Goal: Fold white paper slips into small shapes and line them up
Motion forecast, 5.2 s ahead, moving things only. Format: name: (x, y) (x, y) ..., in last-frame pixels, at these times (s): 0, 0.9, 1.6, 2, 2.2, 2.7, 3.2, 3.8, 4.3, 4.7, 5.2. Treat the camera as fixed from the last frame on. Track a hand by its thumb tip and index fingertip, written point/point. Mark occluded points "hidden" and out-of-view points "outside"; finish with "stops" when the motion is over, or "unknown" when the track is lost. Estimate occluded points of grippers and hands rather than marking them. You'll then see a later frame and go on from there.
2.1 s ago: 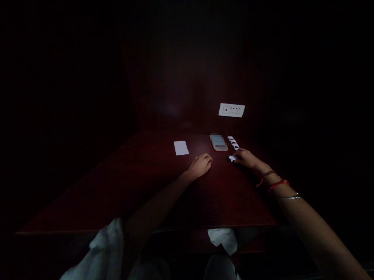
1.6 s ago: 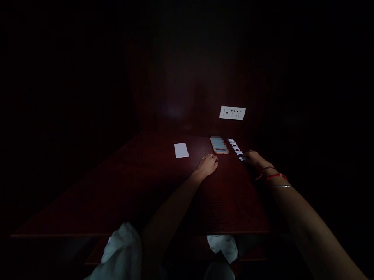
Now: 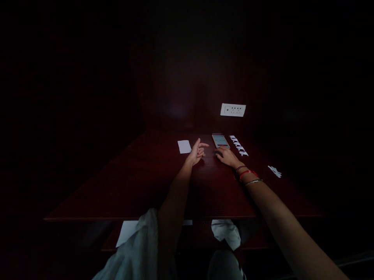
white paper slip: (184, 146) (184, 146) (184, 146) (184, 146) (184, 146) (184, 146) (186, 148) (197, 155) (211, 170) (213, 172) (210, 169)
left hand: (200, 139)/(209, 147) (184, 140)/(179, 128) (185, 147)/(178, 133) (185, 148)/(178, 134) (184, 148)/(179, 135) (185, 152)/(183, 146) (183, 148)/(184, 147) (188, 151)/(190, 145) (201, 173)/(208, 166) (202, 174)/(208, 168) (200, 173)/(205, 166)
right hand: (217, 154)/(215, 150) (213, 156)/(211, 144) (202, 154)/(196, 144) (194, 153)/(190, 147) (192, 153)/(189, 149) (193, 151)/(191, 150) (191, 148)/(191, 148) (209, 150)/(209, 153) (216, 163)/(215, 159) (214, 162)/(210, 158) (213, 162)/(210, 155)

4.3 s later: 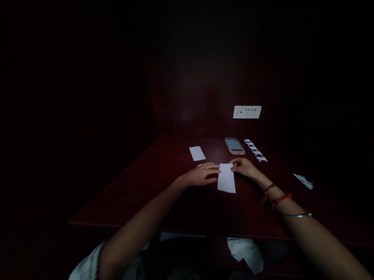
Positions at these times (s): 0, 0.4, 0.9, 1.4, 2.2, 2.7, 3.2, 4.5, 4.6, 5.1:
left hand: (216, 180)/(223, 173) (217, 181)/(223, 174) (215, 180)/(220, 172) (214, 179)/(218, 170) (214, 178)/(217, 169) (213, 178)/(216, 171) (212, 177)/(216, 172) (212, 175)/(217, 170) (212, 176)/(217, 170) (205, 176)/(217, 171)
right hand: (232, 169)/(230, 164) (230, 168)/(225, 163) (229, 168)/(224, 160) (228, 169)/(221, 168) (226, 171)/(218, 172) (226, 173)/(218, 174) stops

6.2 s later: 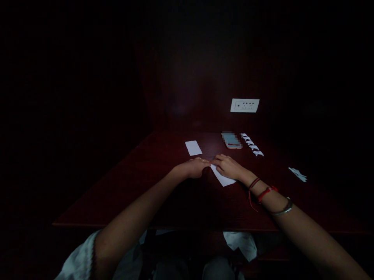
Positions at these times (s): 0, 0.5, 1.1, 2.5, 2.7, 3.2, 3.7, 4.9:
left hand: (203, 171)/(213, 168) (203, 170)/(213, 167) (202, 170)/(211, 168) (205, 170)/(211, 167) (205, 169)/(213, 166) (211, 169)/(211, 167) (213, 169)/(214, 167) (213, 163)/(214, 164)
right hand: (217, 167)/(210, 164) (217, 166)/(211, 164) (221, 166)/(216, 166) (224, 167)/(217, 167) (228, 167)/(222, 169) (223, 168)/(219, 165) (221, 168)/(221, 167) (224, 163)/(223, 163)

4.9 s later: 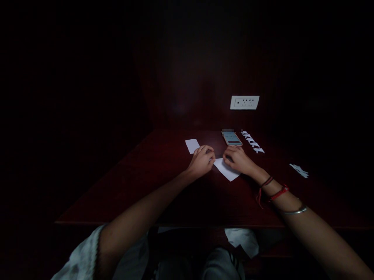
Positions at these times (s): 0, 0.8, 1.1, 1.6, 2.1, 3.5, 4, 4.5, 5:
white paper slip: (227, 170) (226, 168) (231, 163) (227, 166) (221, 172) (219, 164) stops
left hand: (213, 160)/(215, 160) (214, 160)/(216, 161) (206, 156)/(207, 157) (216, 161)/(219, 159) (219, 167)/(223, 167) (215, 167)/(214, 162) (215, 168)/(217, 167) stops
right hand: (225, 159)/(224, 160) (223, 158)/(221, 158) (231, 154)/(229, 154) (229, 157)/(228, 158) (228, 162)/(225, 156) (226, 161)/(224, 159) (226, 164)/(225, 153) (227, 166)/(224, 153) (228, 162)/(225, 155)

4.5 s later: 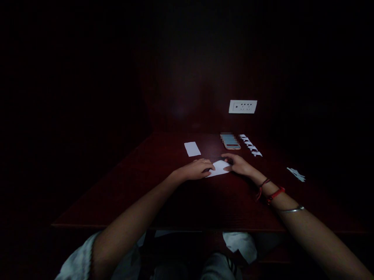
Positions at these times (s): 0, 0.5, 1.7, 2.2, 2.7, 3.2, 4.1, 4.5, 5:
right hand: (225, 169)/(222, 156) (226, 165)/(223, 158) (228, 174)/(219, 172) (228, 173)/(220, 171) (228, 173)/(219, 171) (228, 174)/(220, 172) (226, 169)/(220, 169) (225, 171)/(217, 167) (224, 169)/(223, 171)

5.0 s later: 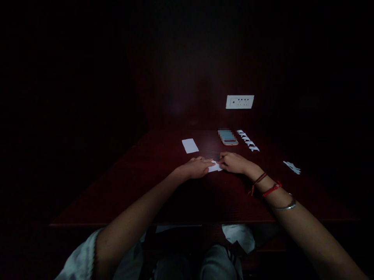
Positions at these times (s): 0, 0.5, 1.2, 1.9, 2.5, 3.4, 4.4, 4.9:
left hand: (209, 169)/(216, 164) (210, 167)/(215, 164) (212, 165)/(213, 161) (212, 160)/(213, 160) (209, 156)/(210, 157) (209, 158)/(211, 159) (202, 152)/(204, 153) (207, 161)/(209, 162)
right hand: (222, 165)/(221, 166) (231, 165)/(231, 168) (222, 165)/(221, 163) (218, 161)/(216, 160) (226, 155)/(224, 155) (221, 161)/(218, 160) (228, 156)/(226, 158) (223, 160)/(219, 162)

